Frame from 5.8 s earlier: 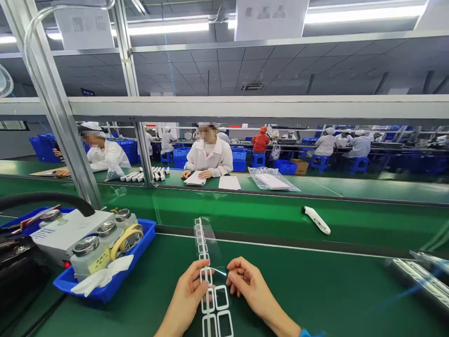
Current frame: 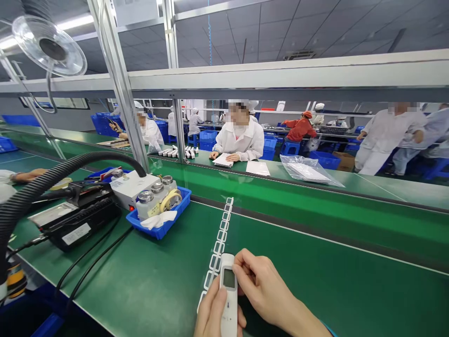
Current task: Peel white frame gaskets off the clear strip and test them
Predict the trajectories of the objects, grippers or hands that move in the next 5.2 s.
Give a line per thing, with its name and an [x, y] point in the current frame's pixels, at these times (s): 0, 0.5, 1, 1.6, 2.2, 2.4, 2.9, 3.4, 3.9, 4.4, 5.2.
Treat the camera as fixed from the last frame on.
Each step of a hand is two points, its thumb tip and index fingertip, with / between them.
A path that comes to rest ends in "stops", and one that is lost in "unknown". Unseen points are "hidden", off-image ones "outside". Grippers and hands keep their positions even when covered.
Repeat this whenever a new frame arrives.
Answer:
clear strip of white frame gaskets: [218, 251] [218, 251] [218, 251] [222, 237] [238, 243] [240, 244] [239, 240] [254, 248] [271, 269] [264, 259] [247, 240]
white handheld thermometer: hidden hidden [252, 284] [291, 194] [291, 185] [291, 185] [291, 185] [291, 185] [291, 185] [291, 185] hidden
white frame gasket: [229, 278] [230, 281] [241, 280] hidden hidden hidden hidden hidden hidden hidden hidden
white frame gasket: hidden hidden hidden hidden hidden hidden hidden hidden hidden [275, 310] [260, 273]
right hand: [233, 261]/[238, 276] [235, 267]/[235, 257] [244, 285]/[236, 268] [290, 200]/[292, 203] [241, 231]/[238, 216] [249, 223]/[249, 211] [248, 223]/[242, 213] [265, 244]/[260, 243] [282, 236]/[279, 233] [280, 239]/[275, 236] [272, 245]/[272, 254]

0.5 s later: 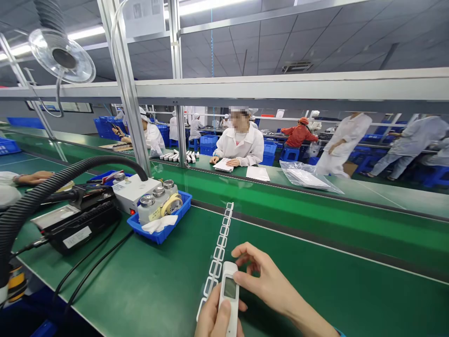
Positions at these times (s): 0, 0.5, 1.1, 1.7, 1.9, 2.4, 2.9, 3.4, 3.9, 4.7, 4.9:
clear strip of white frame gaskets: [218, 257] [218, 257] [222, 242] [239, 249] [240, 250] [240, 245] [254, 254] [271, 275] [264, 265] [247, 246] [249, 244]
white handheld thermometer: hidden [253, 282] [290, 200] [290, 192] [290, 192] [290, 192] [290, 192] [290, 192] [290, 192] hidden hidden
white frame gasket: [230, 287] [242, 286] hidden hidden hidden hidden hidden hidden hidden hidden hidden
white frame gasket: hidden hidden hidden hidden hidden hidden hidden hidden [276, 318] [260, 280] [262, 275]
right hand: [235, 273]/[236, 263] [245, 292]/[236, 274] [290, 206]/[292, 209] [241, 236]/[239, 222] [249, 229]/[250, 217] [248, 229]/[242, 219] [265, 250]/[260, 249] [282, 242]/[279, 240] [280, 246]/[275, 243] [272, 252]/[272, 261] [264, 257]/[267, 265]

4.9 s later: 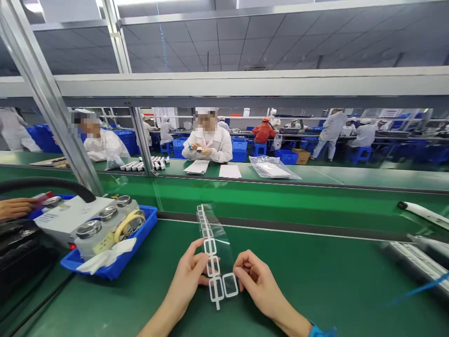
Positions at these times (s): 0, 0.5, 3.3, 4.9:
clear strip of white frame gaskets: [213, 256] [206, 254] [198, 256] [198, 256]
white handheld thermometer: [425, 213] [425, 213] [425, 213] [285, 197]
white frame gasket: [230, 285] [223, 281] [239, 244] hidden
left hand: [208, 250]/[205, 239] [221, 269]/[201, 239] [236, 267]/[242, 248] unknown

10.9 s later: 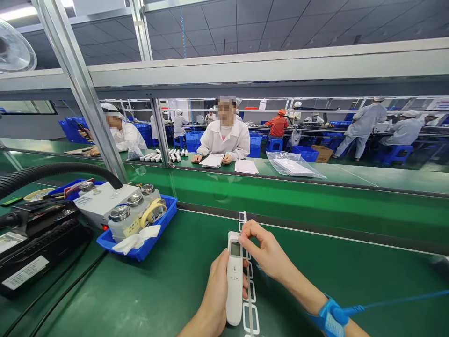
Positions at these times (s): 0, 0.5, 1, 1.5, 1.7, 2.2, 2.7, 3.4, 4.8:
clear strip of white frame gaskets: [249, 281] [249, 281] [249, 281] [249, 281] [249, 281] [249, 281] [249, 281] [250, 267] [244, 268]
white handheld thermometer: [234, 279] [238, 285] [250, 283] [267, 259] [268, 196] [276, 188] [265, 187] stops
white frame gasket: [236, 248] [237, 250] [243, 254] [256, 260] hidden hidden hidden hidden hidden
left hand: [228, 243]/[246, 263] [241, 254]/[245, 256] [246, 257]/[251, 266] [239, 251]/[241, 255] [227, 235]/[225, 229] [234, 235]/[236, 230] [232, 230]/[232, 220] [237, 229]/[234, 216] [235, 221]/[238, 220]
right hand: [241, 234]/[247, 246] [244, 238]/[248, 250] [242, 237]/[238, 238] [268, 265]/[263, 255] [271, 210]/[276, 211] [266, 203]/[266, 204] [253, 209]/[249, 215] [251, 213]/[252, 218] [242, 222]/[243, 229]

